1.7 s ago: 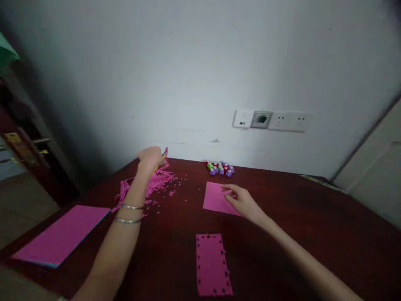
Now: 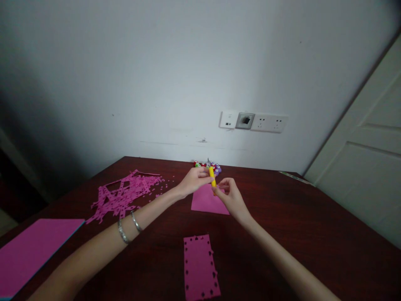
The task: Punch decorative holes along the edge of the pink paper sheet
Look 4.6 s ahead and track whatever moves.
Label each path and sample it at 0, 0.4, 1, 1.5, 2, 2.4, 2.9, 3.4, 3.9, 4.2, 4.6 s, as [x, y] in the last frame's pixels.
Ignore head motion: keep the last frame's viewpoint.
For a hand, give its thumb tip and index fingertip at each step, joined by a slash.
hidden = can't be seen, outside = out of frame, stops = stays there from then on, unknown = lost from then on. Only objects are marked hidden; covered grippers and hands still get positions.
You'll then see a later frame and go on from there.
yellow utility knife: [212, 177] [216, 186] [238, 201] [236, 207] [242, 218] [241, 225] [234, 223] [232, 223] stops
pink paper with punched edges: [200, 266] [200, 266] [204, 258] [205, 239] [212, 230] [216, 228] [220, 227] stops
left hand: [216, 179]/[215, 174] [211, 191]/[210, 185] [197, 296]/[203, 276] [196, 253]/[205, 246] [201, 243]/[217, 229] [211, 236]/[217, 228] [218, 237]/[223, 220] [218, 236]/[224, 221] [217, 234]/[228, 220] [218, 237]/[229, 221] [220, 239]/[224, 222]
right hand: [214, 187]/[221, 185] [216, 191]/[217, 187] [238, 203]/[237, 200] [236, 209]/[233, 206] [241, 221]/[236, 217] [244, 230]/[234, 221] [241, 231]/[233, 222] [239, 232]/[230, 221] [241, 234]/[233, 223] [240, 234]/[231, 224] [241, 237]/[231, 225]

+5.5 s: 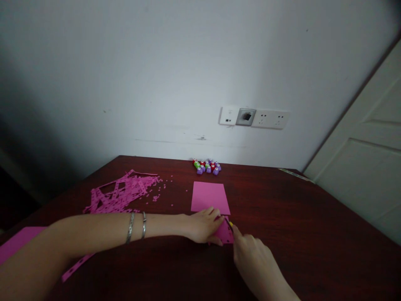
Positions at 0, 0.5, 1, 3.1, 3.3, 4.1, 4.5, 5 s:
yellow utility knife: [231, 226] [230, 225] [230, 228] [251, 246] [249, 242] [245, 243] [240, 240] [236, 233]
pink paper with punched edges: [221, 232] [221, 232] [221, 233] [215, 233] [213, 233] [221, 240] stops
left hand: [223, 244]/[231, 221] [225, 245]/[226, 220] [224, 245]/[223, 224] [201, 226]/[215, 238] [205, 243]/[211, 239] [214, 247]/[221, 236] [218, 244]/[227, 233] [219, 242]/[228, 232]
right hand: [243, 242]/[232, 227] [242, 242]/[232, 227] [241, 247]/[231, 230] [264, 260]/[252, 245] [262, 256]/[250, 241] [246, 247]/[234, 231] [244, 245]/[232, 227] [247, 250]/[233, 231]

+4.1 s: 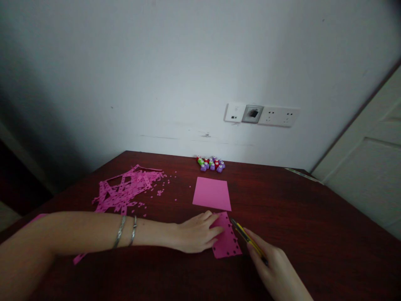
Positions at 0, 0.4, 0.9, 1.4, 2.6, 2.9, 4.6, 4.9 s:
yellow utility knife: [248, 239] [243, 236] [239, 229] [238, 230] [235, 225] [236, 228] hidden hidden
left hand: [217, 242]/[224, 232] [221, 239]/[230, 229] [222, 237]/[231, 228] [222, 237]/[232, 223] [221, 236]/[226, 225] stops
right hand: [249, 243]/[237, 227] [248, 241]/[235, 223] [250, 247]/[237, 227] [251, 253]/[236, 229] [246, 245]/[236, 232] [246, 248]/[235, 233] unknown

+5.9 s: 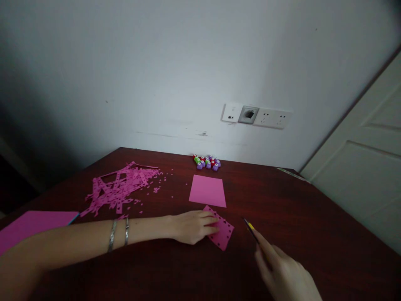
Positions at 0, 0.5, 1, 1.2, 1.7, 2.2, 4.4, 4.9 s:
yellow utility knife: [253, 232] [243, 243] [235, 236] [232, 232] [231, 232] [228, 228] hidden [243, 236]
pink paper with punched edges: [218, 228] [219, 233] [216, 232] [216, 232] [216, 232] [215, 230] [213, 235] [215, 238]
left hand: [208, 235]/[219, 231] [214, 242]/[222, 232] [214, 246]/[222, 226] [214, 246]/[223, 223] [214, 246]/[224, 217] [215, 239]/[227, 222] [207, 237]/[216, 237] [213, 253]/[219, 234]
right hand: [261, 250]/[252, 230] [248, 250]/[237, 233] [241, 246]/[230, 227] [241, 246]/[229, 228] [240, 246]/[228, 229] [237, 248]/[227, 232] unknown

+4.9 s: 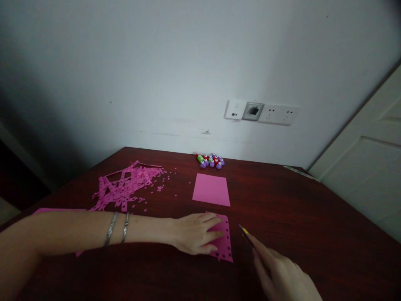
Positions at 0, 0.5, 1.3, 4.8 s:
yellow utility knife: [247, 236] [246, 237] [235, 227] hidden
pink paper with punched edges: [219, 237] [222, 232] [222, 230] [218, 230]
left hand: [217, 252]/[223, 233] [219, 244]/[224, 218] [219, 243]/[225, 215] [208, 237]/[217, 230]
right hand: [259, 254]/[246, 234] [249, 241]/[236, 222] [243, 241]/[232, 223] unknown

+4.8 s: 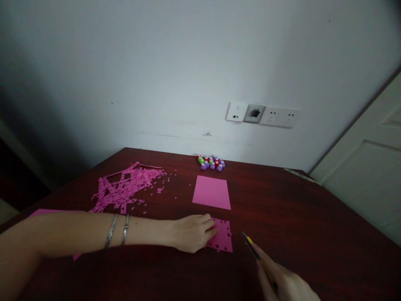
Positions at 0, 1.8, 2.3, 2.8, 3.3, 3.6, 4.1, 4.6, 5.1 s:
yellow utility knife: hidden [235, 237] [241, 245] [244, 217] [190, 175] [147, 174] [128, 187] stops
pink paper with punched edges: [218, 235] [219, 235] [218, 237] [217, 237] [217, 237] [217, 237] [217, 237] [216, 234] [214, 218]
left hand: [209, 241]/[217, 234] [210, 244]/[223, 234] [208, 239]/[226, 235] [238, 206]/[237, 211] [192, 170]/[190, 175] [153, 171]/[146, 171] [137, 184]/[131, 182] [189, 183]/[177, 184] [213, 194]/[207, 198]

